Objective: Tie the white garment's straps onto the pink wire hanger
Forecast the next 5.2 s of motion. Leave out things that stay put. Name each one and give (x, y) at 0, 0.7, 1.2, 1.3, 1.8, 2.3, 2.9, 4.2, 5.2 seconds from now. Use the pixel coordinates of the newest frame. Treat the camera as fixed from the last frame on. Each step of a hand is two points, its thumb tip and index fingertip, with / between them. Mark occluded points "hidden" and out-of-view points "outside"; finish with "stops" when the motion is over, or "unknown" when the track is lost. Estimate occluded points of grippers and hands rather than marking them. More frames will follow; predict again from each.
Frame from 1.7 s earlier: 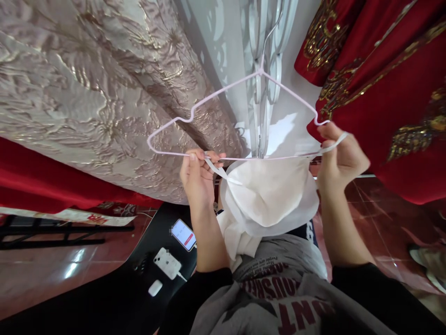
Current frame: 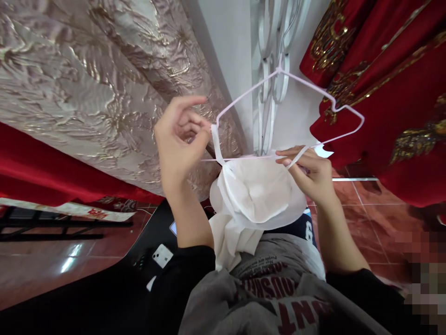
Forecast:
pink wire hanger: (277, 116) (272, 114) (271, 115) (270, 115) (274, 113) (275, 113) (261, 116) (275, 115) (275, 115)
white strappy garment: (255, 197) (264, 194) (265, 195) (260, 197) (258, 193) (264, 193) (253, 191) (274, 197) (253, 197)
left hand: (209, 132)/(205, 102) (200, 154)/(207, 159) (194, 150)/(201, 156) (197, 150)/(202, 155) (211, 156)/(214, 154) (201, 156)/(204, 159) (204, 150)/(214, 152) (216, 148)/(223, 159) (206, 134)/(172, 105)
right hand: (283, 163)/(276, 163) (333, 142)/(336, 136) (325, 118)/(333, 126) (322, 119)/(329, 120) (269, 160)/(262, 150) (274, 161)/(264, 153) (262, 172)/(253, 154) (329, 149)/(325, 145) (293, 153)/(292, 134)

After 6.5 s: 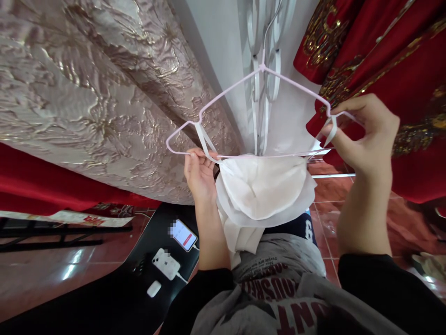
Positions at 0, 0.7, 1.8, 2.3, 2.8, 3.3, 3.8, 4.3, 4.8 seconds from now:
pink wire hanger: (263, 114) (258, 115) (252, 116) (252, 116) (262, 115) (261, 115) (263, 117) (272, 116) (269, 116)
white strappy garment: (262, 194) (255, 191) (256, 197) (256, 194) (273, 196) (272, 197) (257, 199) (243, 200) (253, 200)
left hand: (193, 151)/(201, 159) (206, 157)/(213, 161) (204, 153)/(211, 158) (205, 151)/(210, 158) (207, 151)/(211, 158) (209, 153)/(214, 159) (219, 158)/(223, 160) (180, 155)/(173, 145) (199, 133)/(202, 141)
right hand: (320, 125)/(327, 119) (270, 159)/(263, 148) (298, 155)/(303, 132) (306, 132)/(302, 133) (389, 122)/(377, 114) (405, 158)/(403, 125) (274, 160)/(263, 155) (281, 158)/(270, 154) (280, 162)/(268, 156)

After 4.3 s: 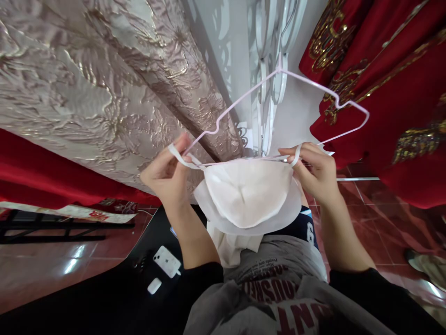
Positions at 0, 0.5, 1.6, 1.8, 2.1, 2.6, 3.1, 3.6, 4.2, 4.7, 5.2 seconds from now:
pink wire hanger: (277, 117) (275, 117) (267, 117) (270, 117) (270, 115) (275, 115) (275, 116) (265, 116) (257, 118) (255, 117) (254, 116)
white strappy garment: (247, 199) (257, 200) (265, 197) (262, 196) (261, 196) (258, 196) (262, 196) (245, 197) (261, 198) stops
left hand: (187, 153)/(180, 144) (205, 132)/(208, 140) (198, 149)/(209, 158) (201, 150)/(213, 158) (205, 152)/(216, 157) (222, 167)/(230, 167) (166, 146)/(208, 133) (186, 168)/(195, 154) (220, 158)/(222, 151) (212, 156)/(215, 159) (210, 154)/(214, 155)
right hand: (285, 159)/(274, 155) (284, 163)/(272, 157) (337, 114)/(340, 120) (351, 111)/(355, 115) (272, 161)/(264, 152) (265, 166)/(256, 153) (269, 164)/(259, 157) (258, 172)/(249, 155) (312, 143)/(311, 131) (298, 148)/(303, 148) (324, 128)/(333, 115)

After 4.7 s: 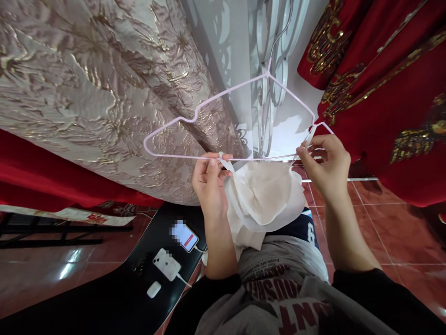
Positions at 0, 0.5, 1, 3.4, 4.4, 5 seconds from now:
pink wire hanger: (256, 119) (256, 118) (261, 118) (275, 117) stops
white strappy garment: (262, 198) (263, 197) (280, 201) (255, 198) (256, 204) (262, 198)
left hand: (215, 157)/(217, 159) (213, 155)/(216, 156) (221, 157)/(221, 156) (256, 222)/(249, 207) (221, 246)/(224, 236) (225, 151)/(227, 152)
right hand: (298, 149)/(303, 149) (324, 129)/(333, 117) (349, 156)/(347, 153) (279, 164)/(279, 149) (281, 160)/(280, 148) (285, 165)/(285, 140)

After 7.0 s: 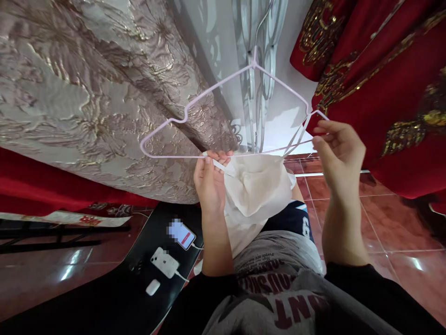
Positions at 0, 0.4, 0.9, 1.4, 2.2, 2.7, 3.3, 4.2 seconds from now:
pink wire hanger: (245, 114) (248, 114) (262, 112) (270, 111) (264, 110) (256, 110) (261, 104) (252, 113)
white strappy garment: (254, 192) (257, 191) (261, 194) (243, 195) (256, 195) (262, 192) (251, 190) (252, 191)
left hand: (211, 156)/(217, 161) (211, 154)/(217, 162) (221, 155)/(227, 159) (175, 151)/(166, 140) (196, 156)/(206, 160) (183, 146)/(195, 156) (220, 157)/(220, 151) (215, 155)/(224, 157)
right hand: (311, 138)/(314, 128) (317, 119)/(327, 98) (273, 164)/(267, 155) (273, 156)/(266, 153) (289, 153)/(283, 144) (323, 108)/(325, 125) (256, 161)/(252, 156) (264, 170)/(257, 166)

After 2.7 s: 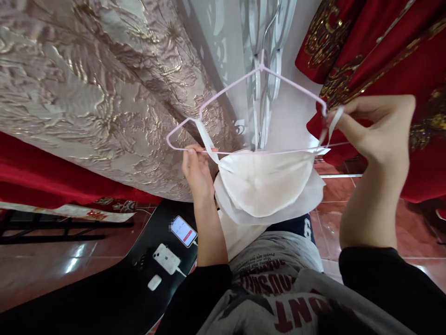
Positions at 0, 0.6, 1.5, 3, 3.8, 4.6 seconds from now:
pink wire hanger: (261, 111) (266, 105) (257, 113) (274, 111) (263, 106) (264, 111)
white strappy garment: (265, 191) (254, 189) (255, 189) (246, 195) (252, 190) (254, 190)
left hand: (189, 144)/(200, 154) (224, 156)/(224, 150) (220, 153)/(228, 156) (171, 163)/(163, 157) (200, 138)/(212, 144) (202, 136)/(213, 145)
right hand: (327, 110)/(329, 127) (259, 161)/(255, 156) (267, 170)/(260, 166) (280, 158)/(278, 146) (263, 159)/(261, 143) (315, 122)/(335, 127)

